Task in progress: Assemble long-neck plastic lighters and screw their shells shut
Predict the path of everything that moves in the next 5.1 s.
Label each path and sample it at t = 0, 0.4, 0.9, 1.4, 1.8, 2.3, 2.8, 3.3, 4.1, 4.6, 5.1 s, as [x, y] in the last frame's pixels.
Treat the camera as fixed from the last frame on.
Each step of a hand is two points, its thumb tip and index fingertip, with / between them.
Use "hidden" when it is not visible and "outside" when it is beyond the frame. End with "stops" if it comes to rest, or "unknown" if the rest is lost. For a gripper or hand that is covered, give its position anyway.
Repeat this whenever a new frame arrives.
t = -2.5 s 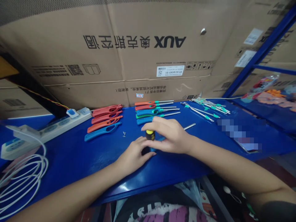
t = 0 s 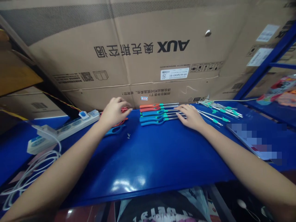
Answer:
red lighter shell base half: hidden [115, 112] [131, 113] [168, 143] [162, 144] [159, 141] [159, 141] [159, 138] [171, 143] [169, 148] [170, 149]
red lighter shell cover half: hidden [116, 111] [131, 111] [167, 141] [162, 140] [159, 137] [159, 137] [159, 134] [160, 136] [161, 136] [157, 131]
left hand: [131, 111]/[130, 108] [120, 115]/[119, 115] [135, 114]/[134, 115] [167, 147]/[168, 147] [161, 149]/[161, 136] [159, 146]/[160, 134] [159, 145]/[160, 134] [157, 141]/[159, 133] [156, 140]/[158, 132] [163, 151]/[166, 140] [161, 154]/[166, 147]
right hand: [177, 114]/[174, 110] [177, 115]/[173, 111] [175, 114]/[171, 109] [171, 150]/[171, 147] [176, 147]/[177, 143] [170, 144]/[175, 140] [174, 140]/[173, 139] [173, 130]/[174, 133] [178, 136]/[181, 137] [173, 131]/[180, 132] [209, 114]/[207, 113]

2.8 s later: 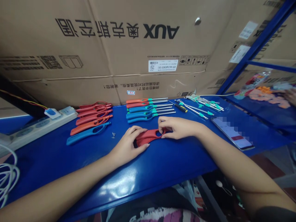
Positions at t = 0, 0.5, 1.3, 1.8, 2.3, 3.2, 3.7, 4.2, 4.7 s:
red lighter shell base half: [148, 139] [148, 136] [161, 140] [158, 146] [159, 147] [152, 139] [147, 139] stops
red lighter shell cover half: [148, 134] [148, 132] [148, 133] [150, 134] [146, 128] stops
metal lighter neck with wires and green tip: hidden hidden hidden hidden hidden [185, 97] [165, 123] [159, 127] [160, 127]
left hand: [148, 144]/[148, 131] [145, 140]/[148, 131] [145, 138]/[147, 129] [152, 150]/[155, 137] [150, 153]/[155, 145] [147, 145]/[147, 138] [142, 145]/[144, 137] [140, 135]/[136, 133] [141, 135]/[141, 132]
right hand: [163, 137]/[163, 135] [163, 127]/[164, 129] [167, 133]/[170, 133] [163, 128]/[170, 128] [196, 109]/[194, 108] [181, 99]/[183, 99] [165, 126]/[166, 126] [160, 131]/[162, 129] [161, 130]/[163, 128]

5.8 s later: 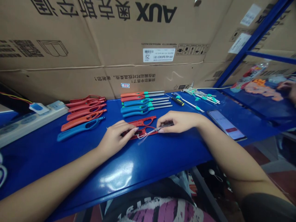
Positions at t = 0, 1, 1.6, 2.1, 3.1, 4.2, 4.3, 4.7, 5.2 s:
left hand: [137, 130]/[138, 132] [139, 133]/[142, 130] [140, 135]/[143, 132] [141, 136]/[144, 133] [141, 137]/[144, 133] [141, 140]/[146, 131] [141, 140]/[147, 133] [141, 142]/[146, 134] [140, 141]/[149, 136]
right hand: [160, 133]/[159, 134] [161, 130]/[162, 130] [163, 132]/[164, 133] [166, 129]/[167, 133] [163, 134]/[165, 134] [151, 131]/[152, 134] [151, 130]/[151, 133] [154, 134]/[153, 136] [159, 133]/[155, 135]

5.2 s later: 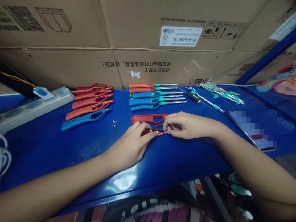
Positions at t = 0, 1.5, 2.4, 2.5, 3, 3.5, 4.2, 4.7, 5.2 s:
metal lighter neck with wires and green tip: [170, 130] [171, 131] [187, 127] [187, 127] [187, 127] [187, 127] [188, 127] [187, 126] hidden
green plastic trigger: hidden hidden hidden hidden hidden [190, 96] [186, 110] [179, 108] [163, 127]
left hand: [149, 139]/[160, 134] [148, 139]/[160, 135] [148, 139]/[161, 135] [148, 138]/[161, 135] [148, 138]/[162, 135] [149, 139]/[161, 134] [152, 136]/[159, 131] [152, 137]/[158, 129] [151, 137]/[156, 128]
right hand: [172, 132]/[167, 134] [171, 136]/[169, 137] [213, 91]/[211, 89] [208, 90]/[203, 88] [197, 96]/[192, 94] [193, 93]/[190, 90] [189, 113]/[188, 112] [186, 112]/[186, 112] [170, 128]/[168, 131]

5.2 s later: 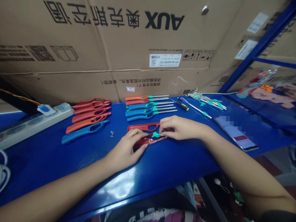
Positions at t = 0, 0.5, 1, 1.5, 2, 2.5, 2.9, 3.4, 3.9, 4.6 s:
right hand: [162, 135]/[161, 137] [161, 135]/[162, 139] [158, 138]/[159, 140] [159, 137]/[159, 139] [158, 138]/[160, 141] [159, 138]/[160, 141] [158, 140]/[159, 139] [155, 141]/[159, 140] [171, 106]/[170, 108] [191, 99]/[192, 100]

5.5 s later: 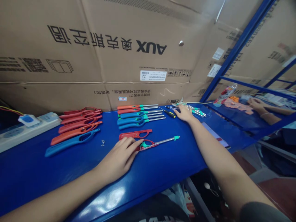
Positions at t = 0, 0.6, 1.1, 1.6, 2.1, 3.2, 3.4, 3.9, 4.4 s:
small translucent lighter gas cartridge: hidden [175, 103] [138, 135] [133, 142] [135, 141] [131, 141] [131, 140] [134, 144] [128, 150]
left hand: [138, 151]/[145, 142] [136, 152]/[144, 140] [137, 145]/[138, 132] [135, 146]/[140, 138] [133, 143]/[141, 142] [135, 141]/[137, 137] [136, 141]/[136, 138] [137, 146]/[137, 147] [133, 150]/[134, 149]
right hand: [174, 110]/[175, 109] [175, 103]/[176, 101] [134, 138]/[137, 136] [139, 139]/[136, 139] [139, 139]/[135, 138] [138, 144]/[143, 141] [138, 141]/[143, 139] [138, 146]/[142, 145] [137, 147]/[140, 148]

